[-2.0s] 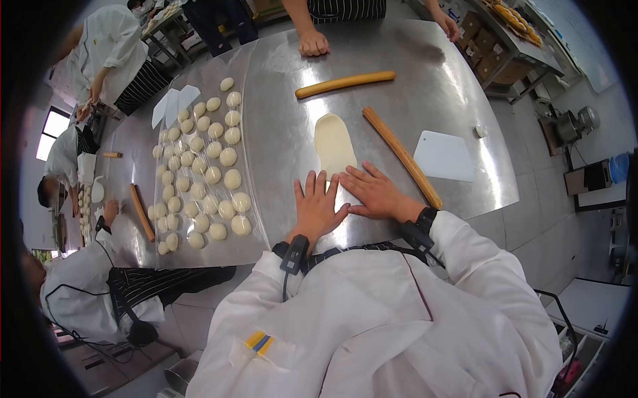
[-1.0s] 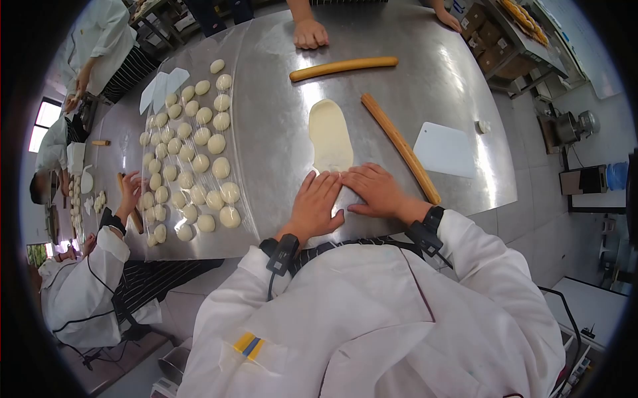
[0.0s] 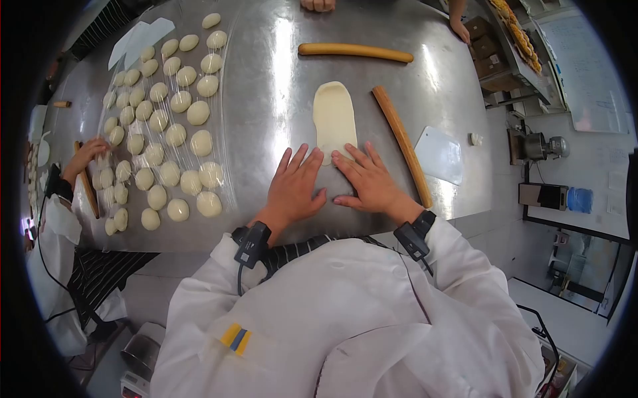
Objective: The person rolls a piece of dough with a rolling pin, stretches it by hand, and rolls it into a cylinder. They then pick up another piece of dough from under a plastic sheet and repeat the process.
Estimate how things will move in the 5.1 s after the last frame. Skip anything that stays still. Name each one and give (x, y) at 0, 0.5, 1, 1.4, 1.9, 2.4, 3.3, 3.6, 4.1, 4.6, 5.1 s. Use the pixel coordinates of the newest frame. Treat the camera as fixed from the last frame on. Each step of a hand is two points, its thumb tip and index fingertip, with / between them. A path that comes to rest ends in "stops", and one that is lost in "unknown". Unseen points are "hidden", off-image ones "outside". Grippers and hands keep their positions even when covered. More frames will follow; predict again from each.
left hand: (320, 189)/(320, 153) (309, 183)/(310, 148) (310, 179)/(308, 148) (310, 177)/(307, 150) (310, 176)/(308, 151) (310, 176)/(308, 153) (309, 175)/(309, 156) (309, 175)/(310, 156) (330, 195)/(332, 163) stops
right hand: (338, 198)/(338, 154) (321, 189)/(324, 142) (330, 188)/(329, 142) (332, 187)/(331, 141) (334, 185)/(333, 139) (339, 195)/(337, 154) (337, 194)/(336, 155) (338, 195)/(338, 153) (344, 197)/(342, 167) (341, 198)/(340, 169) (347, 200)/(346, 172)

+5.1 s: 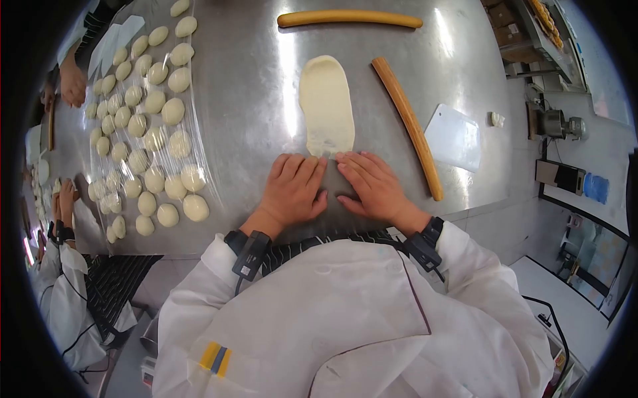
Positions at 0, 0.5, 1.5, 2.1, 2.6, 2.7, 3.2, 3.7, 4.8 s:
pale dough piece: (327, 106) (330, 106) (331, 115) (329, 109) (330, 114) (330, 115) (332, 117) stops
left hand: (321, 193)/(324, 161) (301, 84)/(310, 64) (311, 89)/(321, 64) (304, 85)/(312, 66) (317, 112)/(328, 95) (308, 108)/(319, 89) (313, 116)/(326, 93) (298, 111)/(307, 87) (310, 127)/(322, 105)
right hand: (344, 196)/(341, 166) (345, 83)/(342, 60) (332, 83)/(327, 69) (341, 77)/(330, 69) (337, 100)/(329, 93) (349, 92)/(340, 82) (343, 108)/(333, 95) (356, 104)/(345, 91) (348, 117)/(340, 104)

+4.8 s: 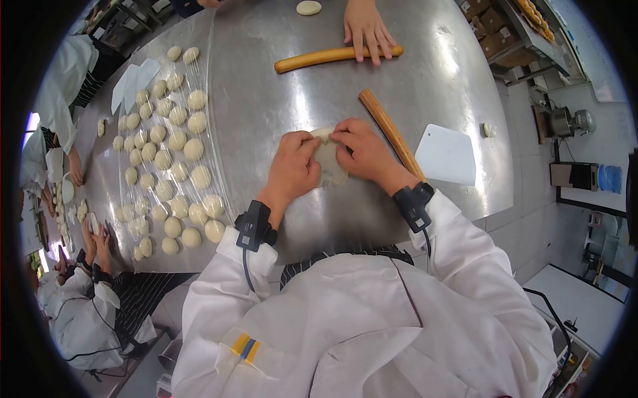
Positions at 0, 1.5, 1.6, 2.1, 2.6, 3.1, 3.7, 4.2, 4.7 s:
pale dough piece: (327, 151) (325, 154) (326, 154) (326, 154) (329, 156) (327, 162) (329, 166) stops
left hand: (308, 160)/(316, 140) (308, 174)/(315, 155) (310, 172)/(318, 154) (323, 186)/(328, 165) (320, 185)/(325, 162) (320, 196)/(326, 176) (326, 198)/(332, 180) (320, 198)/(327, 176) (330, 206)/(333, 184)
right hand: (340, 148)/(332, 137) (344, 162)/(339, 150) (341, 165)/(335, 154) (337, 175)/(330, 163) (343, 176)/(335, 163) (348, 175)/(343, 165) (339, 191)/(332, 181) (346, 188)/(338, 175) (340, 195)/(334, 182)

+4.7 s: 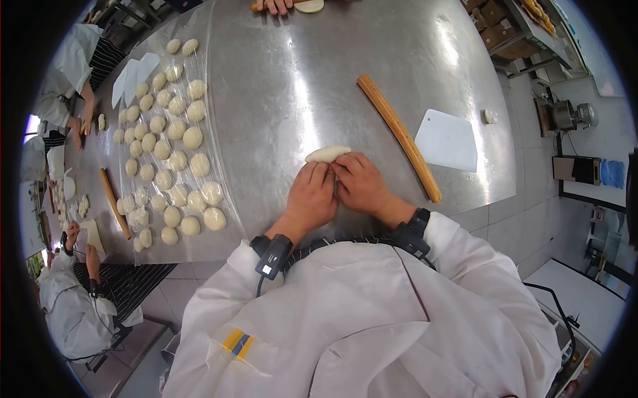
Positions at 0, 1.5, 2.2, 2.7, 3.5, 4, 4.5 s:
pale dough piece: (328, 154) (334, 185) (329, 186) (323, 190) (314, 175) (311, 174) hidden
left hand: (329, 191)/(332, 169) (326, 197)/(330, 175) (319, 197)/(316, 174) (322, 195)/(314, 166) (300, 189)/(301, 168) (319, 180)/(302, 143) (311, 156)/(290, 126)
right hand: (339, 180)/(333, 166) (345, 198)/(334, 178) (338, 199)/(332, 181) (327, 193)/(325, 167) (333, 187)/(325, 164) (308, 186)/(308, 143) (296, 162)/(304, 120)

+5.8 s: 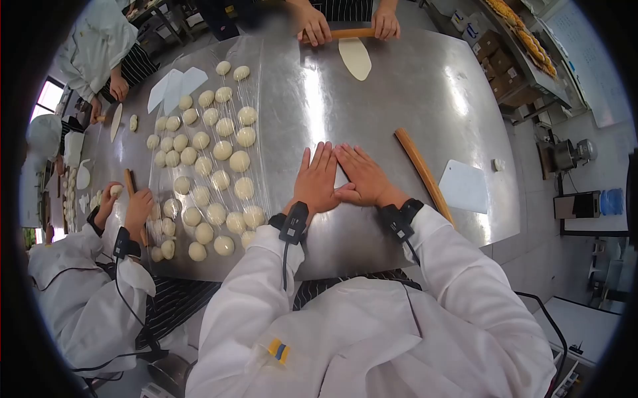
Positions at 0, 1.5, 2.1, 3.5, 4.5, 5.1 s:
pale dough piece: hidden (353, 192) (358, 200) (357, 189) (357, 198) (362, 209)
left hand: (351, 184)/(333, 148) (318, 197)/(314, 182) (371, 219)/(343, 183) (339, 205)/(340, 191) (372, 215)/(335, 177) (356, 243)/(333, 207)
right hand: (335, 196)/(339, 151) (388, 175)/(388, 163) (346, 210)/(357, 169) (371, 197)/(360, 181) (356, 214)/(365, 172) (378, 229)/(381, 193)

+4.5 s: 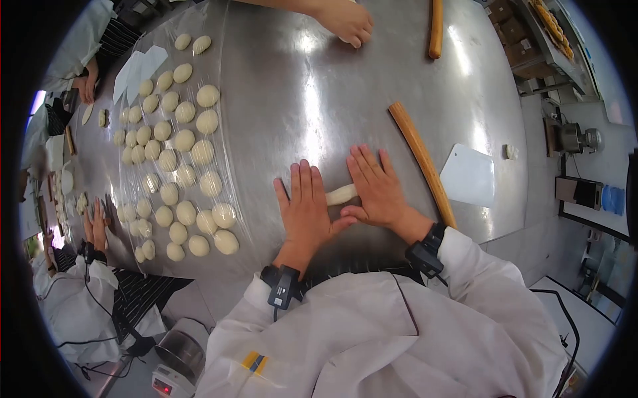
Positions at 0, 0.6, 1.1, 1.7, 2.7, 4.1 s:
pale dough piece: (340, 195) (346, 208) (344, 223) (341, 212) (332, 205) (346, 270)
wooden rolling pin: (428, 165) (428, 165) (428, 165) (428, 165) (401, 186) (420, 260)
left hand: (357, 214)/(314, 165) (339, 242)/(312, 202) (300, 237)/(299, 231) (296, 224)/(289, 207) (293, 216)/(281, 200) (209, 287)/(204, 282)
right hand: (340, 211)/(351, 158) (365, 228)/(370, 187) (383, 225)/(380, 214) (378, 204)/(379, 187) (365, 216)/(373, 197) (456, 242)/(438, 240)

